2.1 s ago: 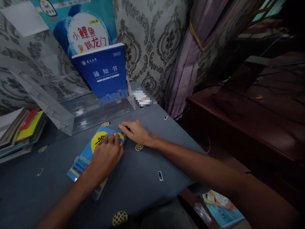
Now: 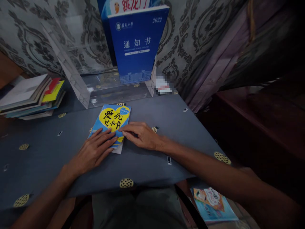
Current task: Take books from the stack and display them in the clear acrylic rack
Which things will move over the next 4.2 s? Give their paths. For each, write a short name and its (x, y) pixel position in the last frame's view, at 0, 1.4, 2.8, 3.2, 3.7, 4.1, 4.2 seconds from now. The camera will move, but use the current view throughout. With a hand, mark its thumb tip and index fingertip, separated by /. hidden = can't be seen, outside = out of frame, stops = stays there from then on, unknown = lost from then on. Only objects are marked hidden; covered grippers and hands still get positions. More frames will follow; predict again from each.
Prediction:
blue book with yellow heart: (110, 127) (108, 129) (125, 108) (125, 105) (134, 94) (138, 73) (138, 69)
left hand: (110, 148)/(120, 139) (98, 115)/(97, 111) (125, 113)/(121, 108) (121, 114)/(118, 107) (127, 99)/(124, 90) (134, 77)/(126, 70) (134, 73)/(126, 65)
right hand: (123, 133)/(116, 133) (124, 127)/(122, 121) (141, 108)/(140, 110) (141, 104)/(137, 103) (149, 88)/(148, 93) (154, 64)/(154, 71) (154, 60)/(154, 68)

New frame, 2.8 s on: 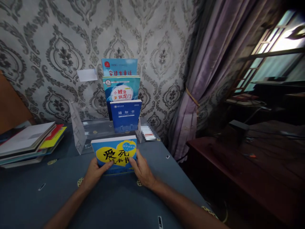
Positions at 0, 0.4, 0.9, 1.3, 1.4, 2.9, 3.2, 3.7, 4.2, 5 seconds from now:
blue book with yellow heart: (116, 156) (116, 153) (124, 145) (127, 131) (127, 129) (128, 112) (126, 113) (126, 117) stops
left hand: (115, 162)/(113, 156) (112, 162)/(110, 155) (118, 149)/(116, 141) (124, 135)/(119, 127) (124, 133)/(119, 125) (119, 117)/(115, 116) (118, 119)/(114, 117) (120, 122)/(111, 120) (118, 122)/(112, 117) (116, 122)/(113, 115)
right hand: (129, 157)/(128, 158) (129, 154)/(126, 152) (135, 141)/(134, 144) (136, 128)/(138, 129) (137, 125)/(138, 127) (138, 111)/(135, 109) (137, 113)/(136, 112) (138, 116)/(138, 114) (139, 116)/(136, 113) (138, 115)/(136, 116)

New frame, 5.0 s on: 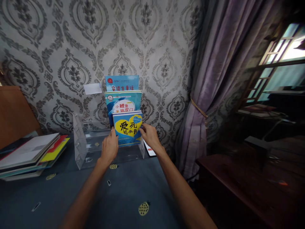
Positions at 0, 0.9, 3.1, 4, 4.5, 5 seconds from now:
left hand: (117, 136)/(115, 128) (117, 136)/(114, 128) (105, 130)/(109, 121) (90, 137)/(96, 133) (59, 144)/(64, 142) (36, 158)/(27, 157)
right hand: (140, 129)/(138, 130) (141, 129)/(139, 127) (139, 124)/(140, 115) (106, 183)/(100, 185) (106, 180)/(102, 183) (107, 180)/(102, 183)

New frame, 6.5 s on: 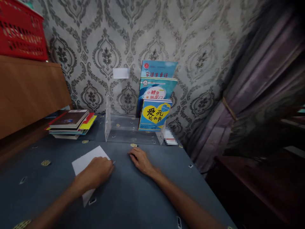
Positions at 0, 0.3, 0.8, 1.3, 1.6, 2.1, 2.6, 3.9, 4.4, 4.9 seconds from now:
thin white booklet: (92, 172) (113, 177) (113, 178) (119, 170) stops
left hand: (112, 164)/(109, 170) (131, 168)/(128, 169) (114, 158)/(115, 154) (114, 155)/(111, 154) (87, 134)/(82, 128) (74, 125)/(71, 121) (111, 158)/(115, 156) (108, 160)/(113, 155) (108, 160)/(114, 155) (127, 187)/(128, 168)
right hand: (131, 155)/(127, 155) (132, 153)/(128, 154) (114, 190)/(111, 179) (120, 187)/(113, 177) (118, 183)/(115, 169) (118, 183)/(114, 168) (118, 180)/(115, 168) (130, 180)/(127, 168) (124, 189)/(117, 178) (133, 175)/(128, 166)

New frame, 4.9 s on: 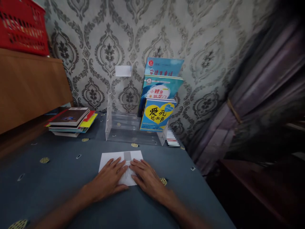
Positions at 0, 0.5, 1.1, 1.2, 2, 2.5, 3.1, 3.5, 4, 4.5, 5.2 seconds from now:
thin white booklet: (121, 168) (121, 168) (121, 168) (121, 168) (121, 168) (121, 168) (121, 168) (121, 168) (123, 168) (121, 162) (140, 155)
left hand: (126, 188)/(128, 168) (131, 158)/(134, 153) (145, 127)/(144, 116) (145, 127)/(145, 116) (142, 125)/(145, 116) (127, 159)/(130, 155) (126, 162)/(128, 156) (136, 188)/(135, 165) (128, 183)/(138, 171) (121, 177)/(128, 172) (130, 157)/(133, 158)
right hand: (133, 176)/(128, 167) (137, 170)/(132, 163) (168, 116)/(168, 114) (168, 115)/(168, 114) (165, 117)/(167, 115) (131, 156)/(127, 148) (136, 163)/(137, 153) (136, 163)/(136, 153) (137, 163)/(135, 154) (135, 176)/(129, 167) (145, 157)/(144, 161)

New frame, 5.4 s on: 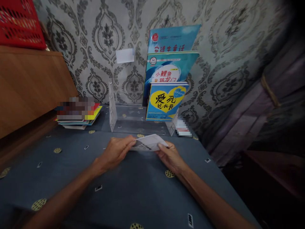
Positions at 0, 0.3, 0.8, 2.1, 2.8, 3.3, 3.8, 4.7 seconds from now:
thin white booklet: (147, 143) (148, 136) (140, 137) (148, 134) (146, 135) (144, 138) (153, 115) (163, 100)
left hand: (134, 142)/(137, 147) (135, 131)/(132, 141) (128, 129)/(133, 130) (141, 147)/(140, 147) (140, 148)/(140, 142) (137, 143)/(138, 139) (139, 123)/(139, 124) (144, 107)/(145, 105)
right hand: (157, 143)/(152, 145) (156, 143)/(151, 144) (151, 144)/(146, 144) (155, 141)/(152, 140) (154, 142)/(151, 142) (156, 142)/(155, 150) (163, 126)/(160, 127) (179, 103)/(174, 104)

